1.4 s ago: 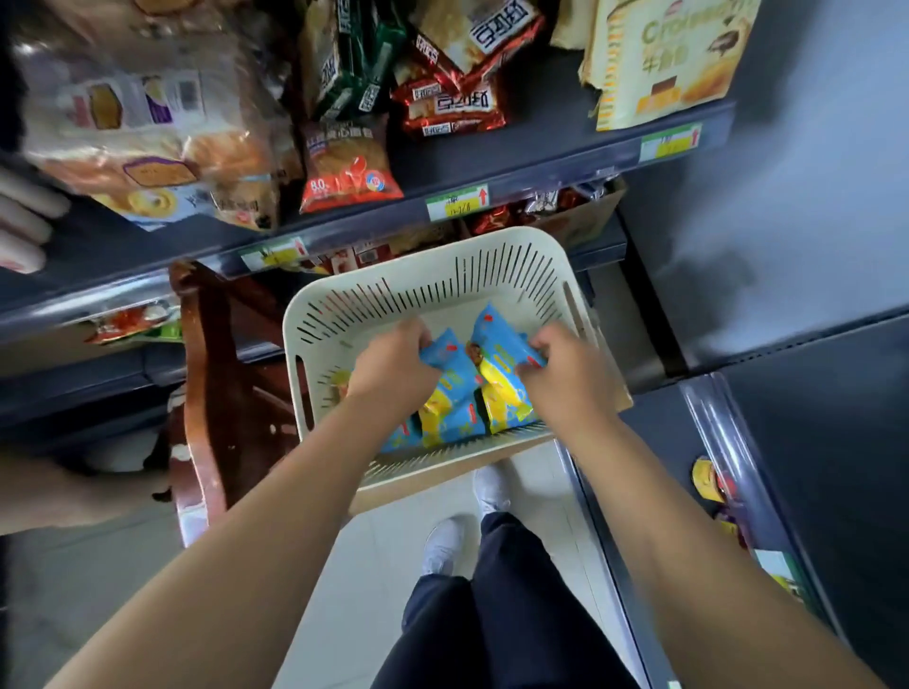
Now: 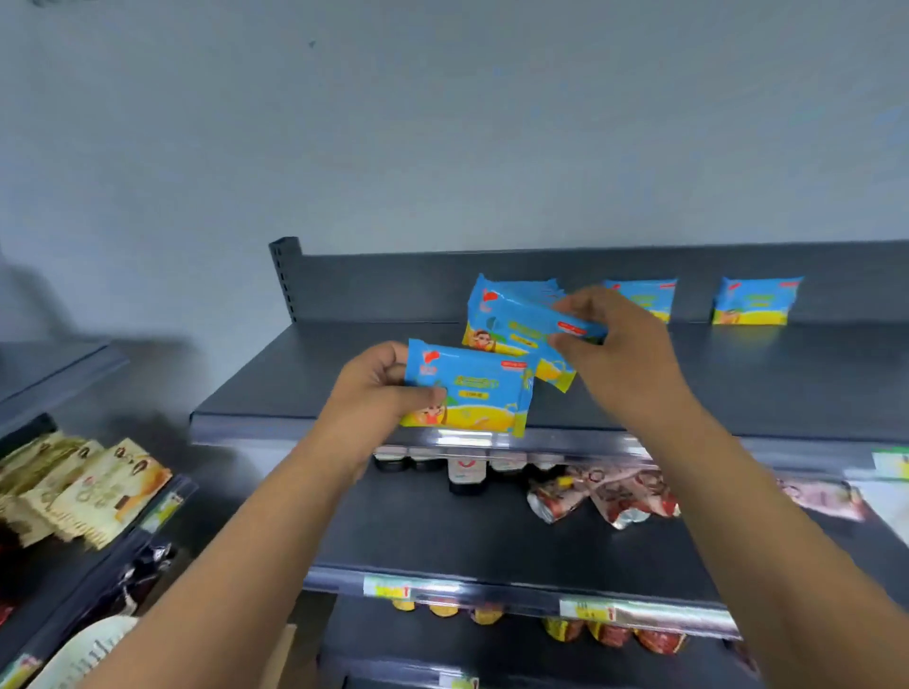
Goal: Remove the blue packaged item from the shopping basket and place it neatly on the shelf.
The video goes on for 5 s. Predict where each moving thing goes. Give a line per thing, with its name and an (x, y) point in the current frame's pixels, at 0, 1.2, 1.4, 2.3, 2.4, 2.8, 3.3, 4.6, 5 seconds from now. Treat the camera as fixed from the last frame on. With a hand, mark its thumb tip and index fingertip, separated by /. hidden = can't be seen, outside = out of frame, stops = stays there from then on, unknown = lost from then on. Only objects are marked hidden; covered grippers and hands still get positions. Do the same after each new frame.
blue and yellow wipes pack: (469, 388) (641, 346) (648, 339) (633, 320) (633, 321) (632, 319) (625, 316) stops
blue and yellow wipes pack: (528, 338) (647, 302) (646, 301) (642, 285) (642, 285) (642, 285) hidden hidden hidden
left hand: (439, 399)/(433, 369) (648, 336)/(636, 318) (650, 329)/(643, 311) (620, 306)/(602, 295) (617, 304)/(600, 297) (612, 296)/(594, 298) (658, 270)/(618, 246) (59, 659)/outside outside
right hand: (556, 335)/(560, 311) (664, 298)/(662, 286) (664, 295)/(665, 280) (677, 302)/(684, 302) (675, 301)/(681, 300) (676, 299)/(679, 295) (692, 257)/(691, 241) (98, 598)/(91, 559) (34, 638)/(49, 625)

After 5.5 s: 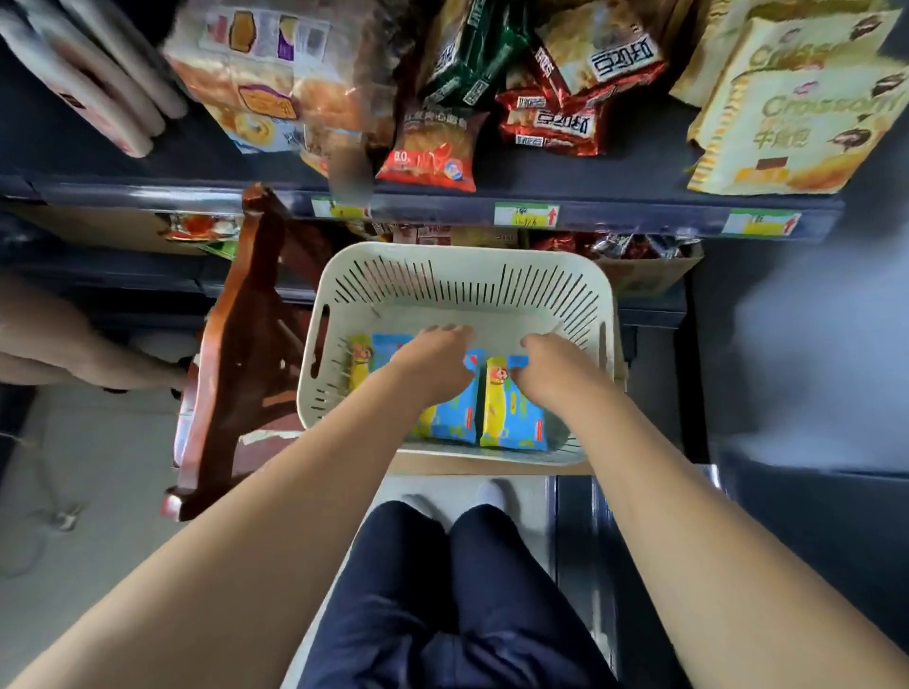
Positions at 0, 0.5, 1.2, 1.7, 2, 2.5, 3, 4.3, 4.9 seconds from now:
blue and yellow wipes pack: (453, 409) (453, 403) (448, 289) hidden hidden hidden hidden hidden hidden
blue and yellow wipes pack: (513, 408) (497, 401) (553, 284) hidden hidden hidden hidden hidden hidden
left hand: (464, 367)/(462, 337) (464, 403)/(454, 354) (446, 286)/(435, 264) (677, 392)/(686, 313) unknown
right hand: (513, 368)/(527, 354) (520, 394)/(515, 368) (580, 316)/(580, 282) unknown

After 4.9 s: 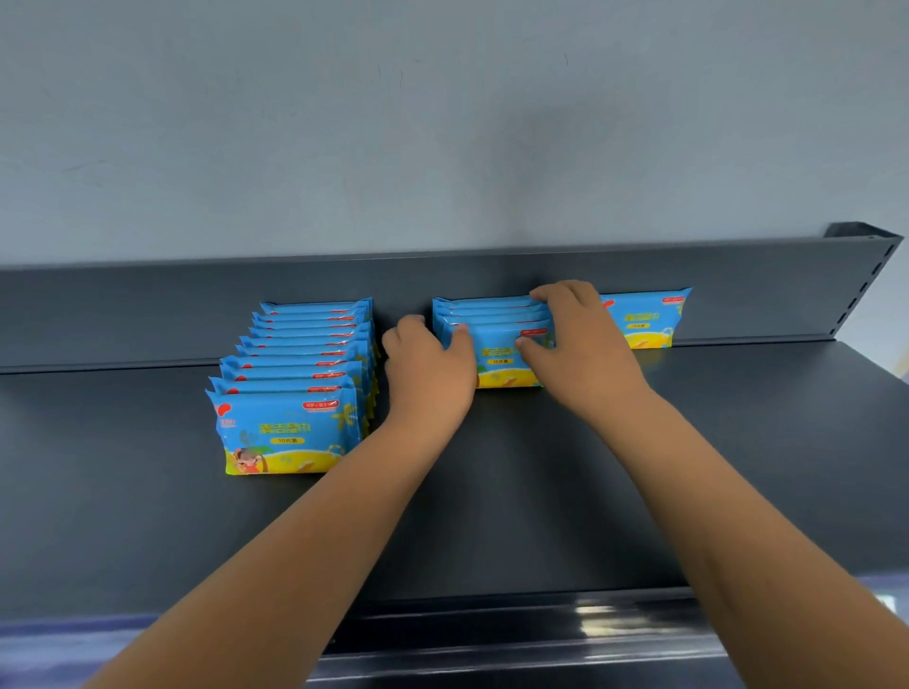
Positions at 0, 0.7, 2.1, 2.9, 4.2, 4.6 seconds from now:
left hand: (462, 322)/(428, 318) (381, 308)/(304, 260) outside outside outside unknown
right hand: (522, 342)/(533, 296) (401, 309)/(406, 258) outside outside outside outside

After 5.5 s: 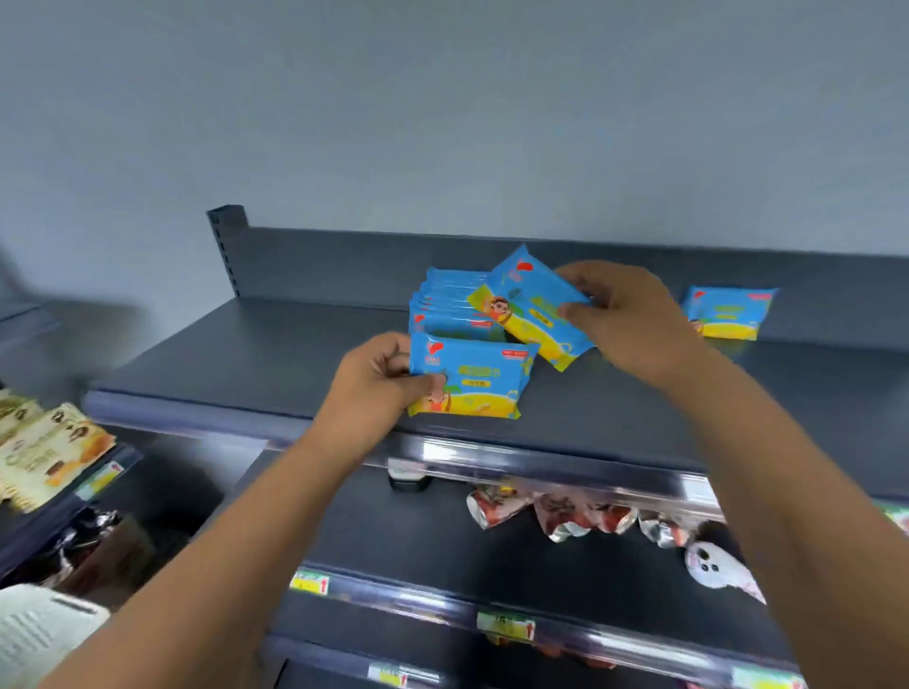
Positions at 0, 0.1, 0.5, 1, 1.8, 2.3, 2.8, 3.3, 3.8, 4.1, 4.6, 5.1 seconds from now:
blue and yellow wipes pack: (472, 378) (533, 373) (636, 349) (601, 338) (597, 298) hidden hidden hidden hidden hidden hidden hidden
blue and yellow wipes pack: (534, 308) (594, 296) (683, 274) (651, 308) (601, 327) (605, 331) (605, 331) hidden hidden hidden hidden hidden
left hand: (439, 385)/(434, 362) (499, 381)/(497, 358) (606, 355)/(603, 337) (577, 330)/(567, 321) (580, 329)/(573, 315) (598, 293)/(569, 261) (411, 311)/(356, 281) outside outside outside outside outside
right hand: (566, 312)/(540, 288) (628, 300)/(609, 279) (720, 278)/(698, 253) (670, 303)/(655, 288) (620, 320)/(614, 297) (613, 292)/(622, 261) (424, 303)/(432, 269) (29, 445)/(47, 394) outside outside outside/(52, 685) outside

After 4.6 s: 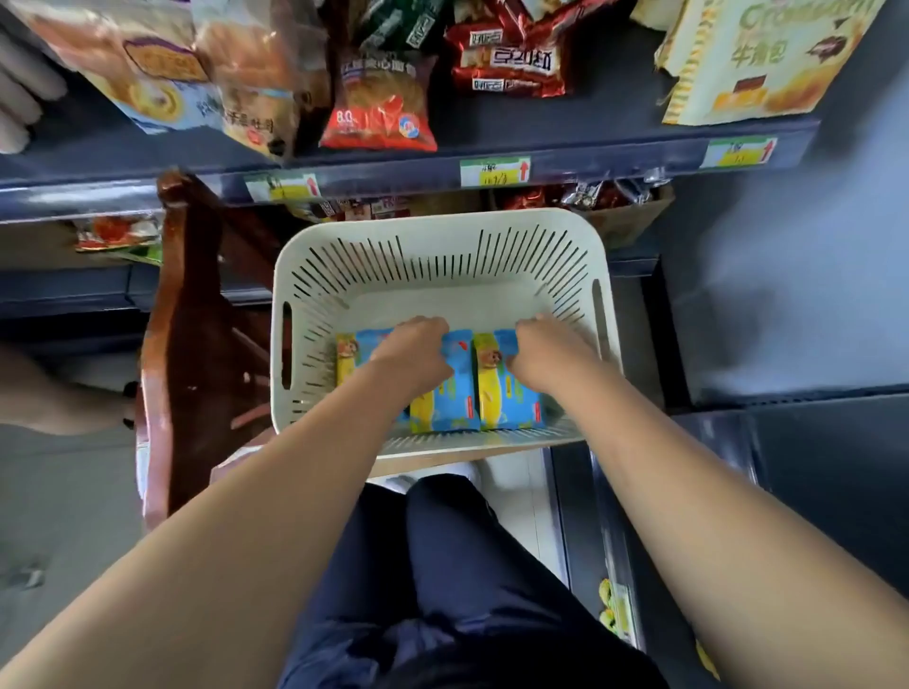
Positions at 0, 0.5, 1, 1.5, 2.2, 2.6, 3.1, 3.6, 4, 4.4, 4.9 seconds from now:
blue and yellow wipes pack: (446, 391) (438, 384) (431, 230) hidden hidden hidden hidden hidden hidden hidden hidden
blue and yellow wipes pack: (507, 384) (501, 390) (553, 214) hidden hidden hidden hidden hidden hidden hidden hidden
left hand: (447, 368)/(441, 333) (435, 367)/(431, 332) (414, 243)/(400, 221) (522, 213)/(596, 134) unknown
right hand: (516, 358)/(524, 348) (509, 404)/(516, 364) (573, 234)/(577, 217) unknown

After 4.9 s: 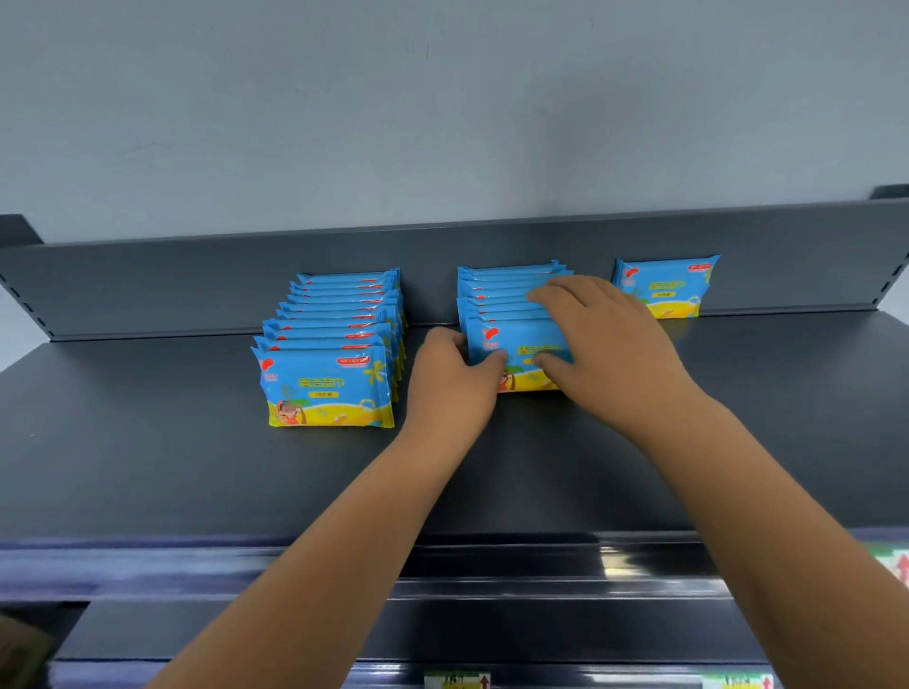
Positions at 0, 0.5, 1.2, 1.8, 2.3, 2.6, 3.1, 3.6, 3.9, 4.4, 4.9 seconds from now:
blue and yellow wipes pack: (520, 355) (475, 390) stops
left hand: (500, 347)/(474, 336) (441, 333)/(402, 300) outside outside outside outside outside outside outside outside outside
right hand: (541, 362)/(539, 298) (459, 321)/(476, 268) outside outside outside outside outside outside outside outside outside

